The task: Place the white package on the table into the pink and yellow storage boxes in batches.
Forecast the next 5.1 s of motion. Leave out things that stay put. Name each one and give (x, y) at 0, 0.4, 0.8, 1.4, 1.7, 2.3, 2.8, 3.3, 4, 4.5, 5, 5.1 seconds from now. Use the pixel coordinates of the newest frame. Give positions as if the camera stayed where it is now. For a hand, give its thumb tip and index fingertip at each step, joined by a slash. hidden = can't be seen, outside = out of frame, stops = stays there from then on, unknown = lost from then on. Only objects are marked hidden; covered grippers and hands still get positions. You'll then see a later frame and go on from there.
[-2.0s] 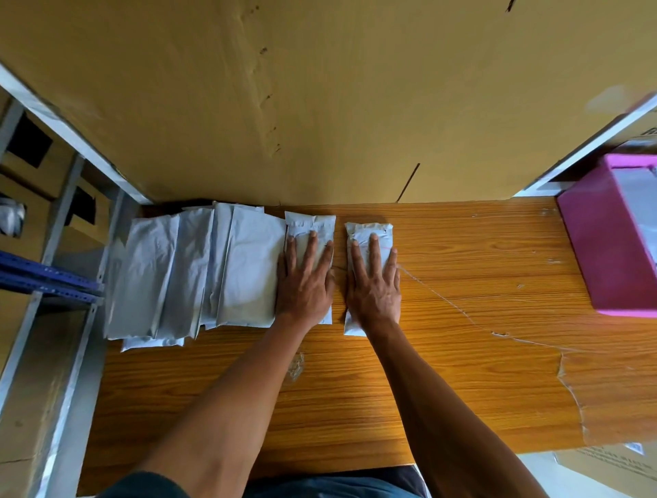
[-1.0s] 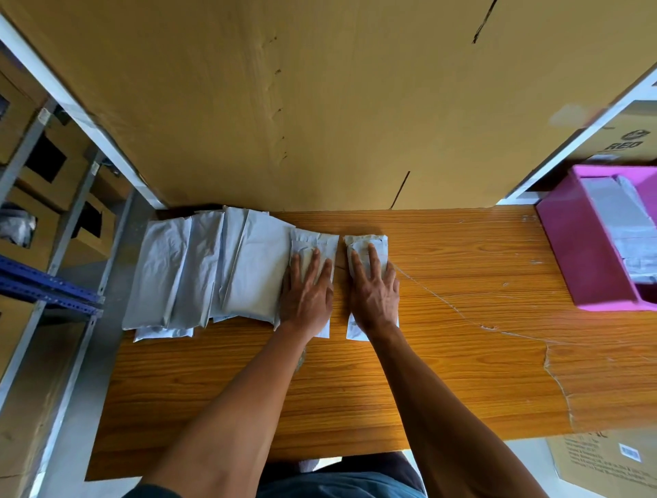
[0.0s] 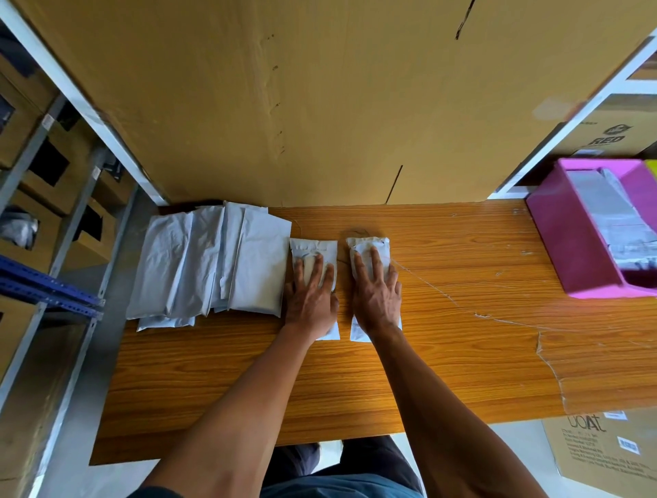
white package: (314, 289) (315, 286) (328, 270) (450, 282) (573, 302) outside outside outside outside (644, 232) (639, 232) (637, 232)
white package: (372, 289) (377, 290) (394, 281) (534, 300) outside outside outside outside outside outside outside outside
left hand: (337, 295)/(330, 263) (331, 295)/(330, 261) (342, 280)/(344, 243) (469, 289)/(470, 250) (592, 313)/(600, 273) outside outside outside outside outside/(656, 200) outside/(654, 201) outside/(652, 202)
right hand: (357, 285)/(361, 253) (364, 288)/(366, 254) (384, 276)/(383, 242) (515, 290)/(524, 250) (643, 322)/outside outside outside outside outside outside outside outside

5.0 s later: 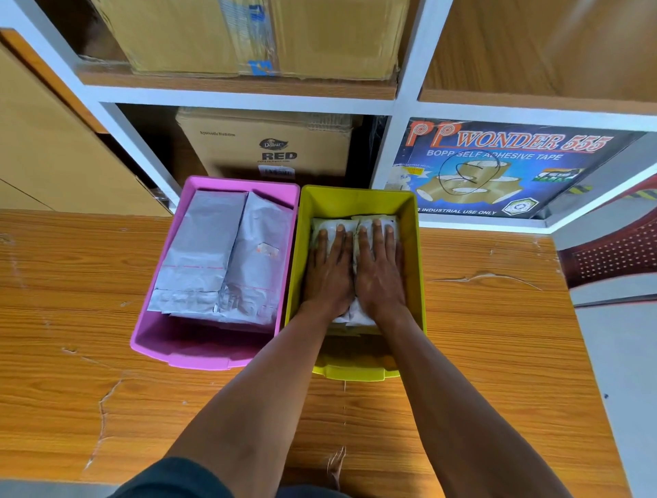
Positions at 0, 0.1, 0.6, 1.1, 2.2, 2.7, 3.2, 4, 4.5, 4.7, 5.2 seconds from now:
white package: (332, 270) (331, 269) (331, 269) (316, 275) stops
left hand: (361, 271)/(348, 234) (359, 271)/(348, 235) (352, 269)/(346, 233) (259, 289)/(265, 254) outside outside outside outside outside outside outside
right hand: (363, 258)/(368, 227) (362, 258)/(367, 227) (358, 265)/(370, 230) (312, 269)/(312, 246) outside outside outside outside outside outside outside

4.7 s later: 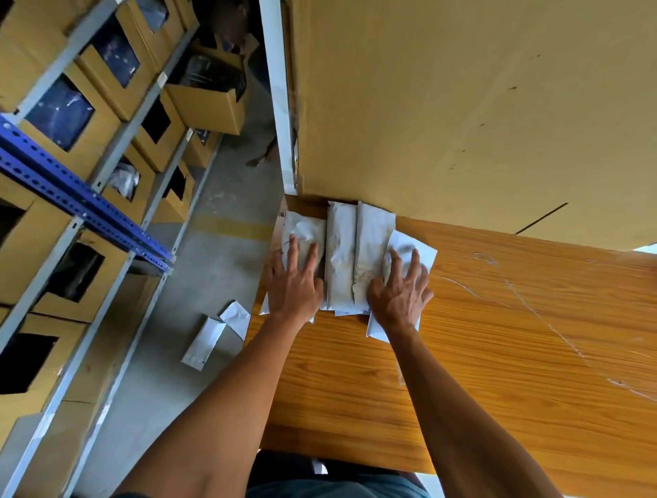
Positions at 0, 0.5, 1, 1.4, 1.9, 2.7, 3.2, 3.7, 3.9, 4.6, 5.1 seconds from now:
white package: (297, 265) (298, 264) (298, 272) (299, 271) (296, 278) (347, 307) (457, 377) outside outside outside outside
white package: (401, 285) (414, 299) (419, 305) (418, 302) (420, 308) (446, 350) (555, 437) outside outside outside outside
left hand: (319, 276)/(312, 242) (323, 281)/(319, 245) (328, 297)/(317, 257) (328, 295)/(318, 257) (323, 297)/(315, 264) (368, 326)/(372, 288) (478, 406)/(497, 371) outside outside outside outside
right hand: (378, 283)/(392, 256) (392, 287)/(406, 264) (394, 296)/(411, 272) (394, 292)/(409, 268) (392, 304)/(420, 282) (422, 345)/(441, 316) (528, 428)/(556, 401) outside outside outside outside

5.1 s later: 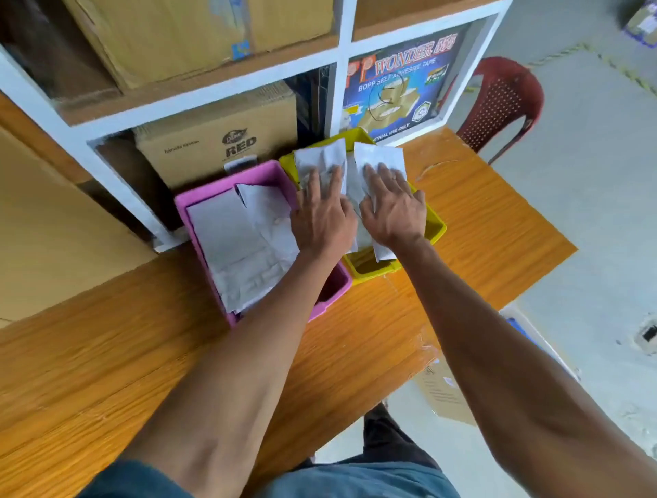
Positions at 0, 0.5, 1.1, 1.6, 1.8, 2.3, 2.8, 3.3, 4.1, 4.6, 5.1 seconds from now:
white package: (326, 197) (327, 193) (329, 201) (327, 210) (326, 211) (326, 214) (328, 210) (341, 219) (341, 219) hidden hidden
white package: (386, 200) (373, 177) (374, 180) (372, 183) (370, 184) (366, 187) (368, 185) (386, 185) hidden hidden hidden
left hand: (339, 200)/(333, 169) (343, 176)/(325, 152) (352, 183)/(332, 163) (351, 187)/(329, 174) (350, 190)/(331, 175) (348, 194)/(329, 178) (352, 188)/(327, 175) (321, 231)/(303, 212) outside outside outside
right hand: (366, 201)/(372, 169) (351, 176)/(345, 151) (353, 184)/(349, 161) (350, 184)/(342, 161) (348, 185)/(341, 163) (346, 192)/(339, 168) (353, 188)/(345, 172) (351, 196)/(340, 187) outside outside outside

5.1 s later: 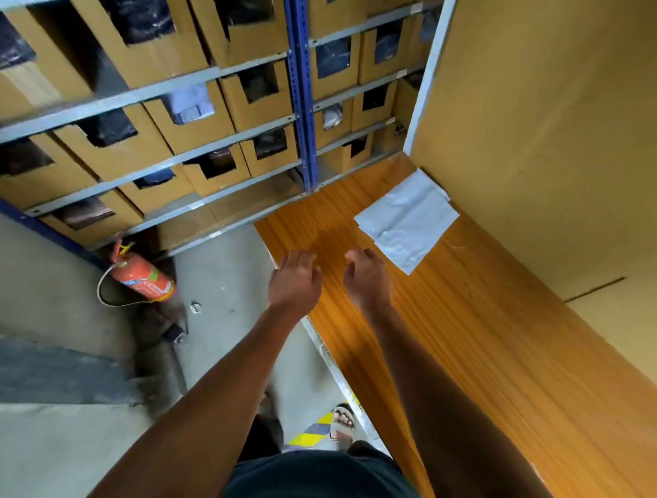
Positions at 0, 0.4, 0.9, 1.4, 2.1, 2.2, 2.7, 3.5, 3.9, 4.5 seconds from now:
white package: hidden hidden (286, 245) (286, 245) (286, 245) (286, 245) (286, 245) (289, 248) (272, 235) (235, 187)
white package: hidden hidden (314, 254) (314, 254) (314, 254) (314, 254) (312, 255) (311, 259) (293, 244) (253, 195)
left hand: (314, 270)/(312, 258) (252, 227)/(252, 220) (210, 214)/(211, 209) (225, 200)/(227, 198) (260, 233)/(262, 230) (266, 237)/(269, 234) (287, 254)/(296, 245) (288, 250)/(297, 240) (273, 236)/(282, 225) (234, 180)/(246, 172)
right hand: (353, 266)/(348, 255) (271, 220)/(276, 225) (226, 216)/(228, 212) (245, 203)/(249, 201) (280, 235)/(283, 233) (284, 239)/(289, 238) (298, 256)/(310, 247) (304, 259)/(308, 250) (286, 242)/(290, 234) (245, 190)/(257, 185)

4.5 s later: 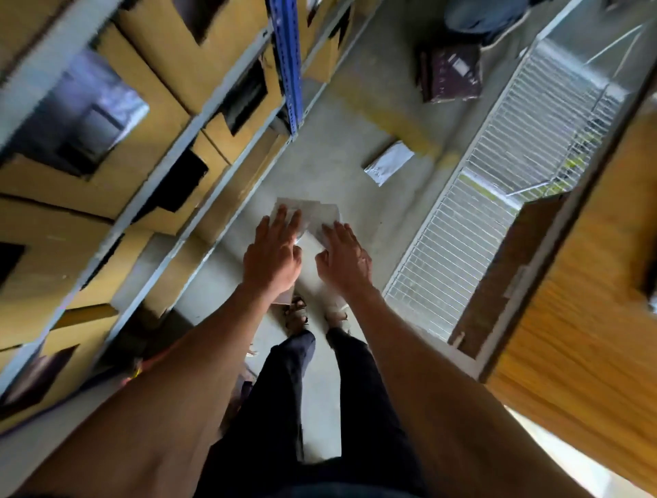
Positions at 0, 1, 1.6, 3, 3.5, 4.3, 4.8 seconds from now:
white package: (287, 246) (414, 426) outside outside outside outside outside
white package: (334, 252) (463, 469) outside outside outside outside outside
left hand: (293, 246)/(295, 214) (442, 449)/(467, 417) outside outside outside outside outside
right hand: (323, 255)/(326, 227) (467, 493)/(469, 443) outside outside outside outside outside

